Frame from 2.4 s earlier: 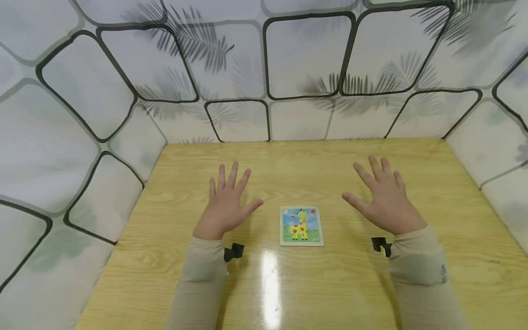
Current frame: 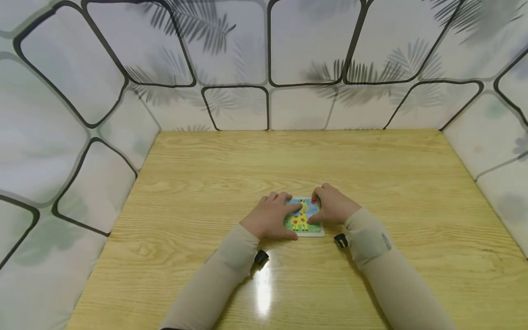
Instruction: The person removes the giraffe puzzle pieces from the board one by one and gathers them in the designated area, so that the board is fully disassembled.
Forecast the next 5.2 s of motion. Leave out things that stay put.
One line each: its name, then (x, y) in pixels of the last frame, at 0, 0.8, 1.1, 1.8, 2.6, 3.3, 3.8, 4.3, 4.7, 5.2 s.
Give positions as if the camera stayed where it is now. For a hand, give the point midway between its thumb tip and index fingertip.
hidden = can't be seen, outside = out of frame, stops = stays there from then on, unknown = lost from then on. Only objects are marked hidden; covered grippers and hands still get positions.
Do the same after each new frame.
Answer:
blue puzzle piece with red sun: (313, 204) (312, 203) (312, 203) (314, 204) (347, 199) (373, 205) stops
giraffe head puzzle piece: (303, 204) (303, 204) (303, 204) (303, 204) (303, 204) (303, 204) (303, 204) (298, 202) (308, 195) (352, 201)
right hand: (309, 213) (310, 211) (310, 208) (310, 209) (348, 196) (361, 197) (304, 203) (302, 203) (313, 192) (354, 199)

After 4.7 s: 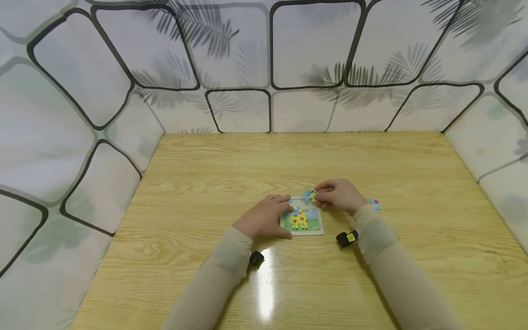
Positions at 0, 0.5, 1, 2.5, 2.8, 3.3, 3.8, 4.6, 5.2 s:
giraffe head puzzle piece: (309, 196) (353, 201) stops
blue sky puzzle piece with cloud: (292, 204) (292, 204) (292, 204) (296, 199) (329, 199) (330, 202) hidden hidden (330, 202)
light blue puzzle piece with yellow tab: (313, 214) (313, 214) (313, 214) (313, 214) (313, 214) (313, 214) (313, 214) (300, 211) (373, 218)
left hand: (293, 223) (293, 222) (288, 224) (285, 225) (278, 223) (285, 223) stops
right hand: (315, 193) (356, 199) (335, 198) (301, 192) (330, 193) (330, 197) (300, 211) (308, 205) (371, 212)

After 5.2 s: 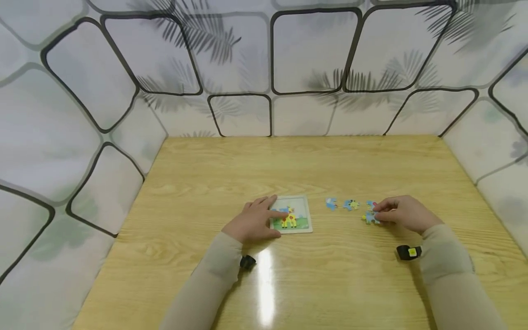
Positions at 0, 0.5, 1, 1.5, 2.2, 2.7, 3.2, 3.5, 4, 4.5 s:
yellow giraffe body puzzle piece: (291, 216) (291, 216) (291, 216) (291, 216) (290, 216) (290, 214) (322, 209) (349, 219) (349, 225) hidden
right hand: (370, 213) (374, 221) (322, 205) (289, 211) (289, 208) (289, 208) (323, 199) (347, 212) (346, 218) (286, 211)

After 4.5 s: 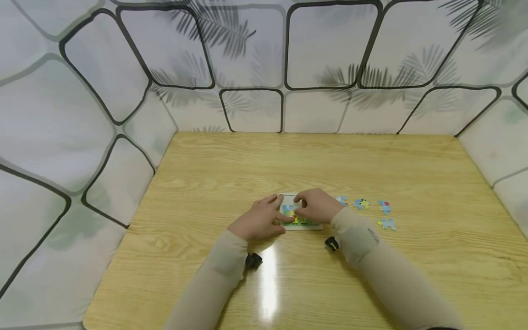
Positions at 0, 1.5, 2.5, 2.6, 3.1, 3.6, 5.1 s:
blue and green puzzle piece with yellow patch: (289, 209) (342, 218) hidden hidden (343, 219) stops
green grass corner puzzle piece: (313, 223) (313, 223) (320, 220) (336, 220) (393, 242) (390, 246) (390, 246)
giraffe legs puzzle piece: (301, 221) (301, 221) (301, 221) (301, 221) (301, 221) (301, 221) (355, 235)
right hand: (296, 208) (343, 215) (324, 215) (335, 216) (386, 236) (350, 227) (355, 233)

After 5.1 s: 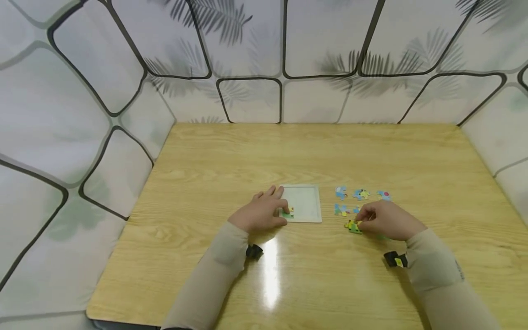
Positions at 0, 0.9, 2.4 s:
right hand: (354, 225) (291, 213) unknown

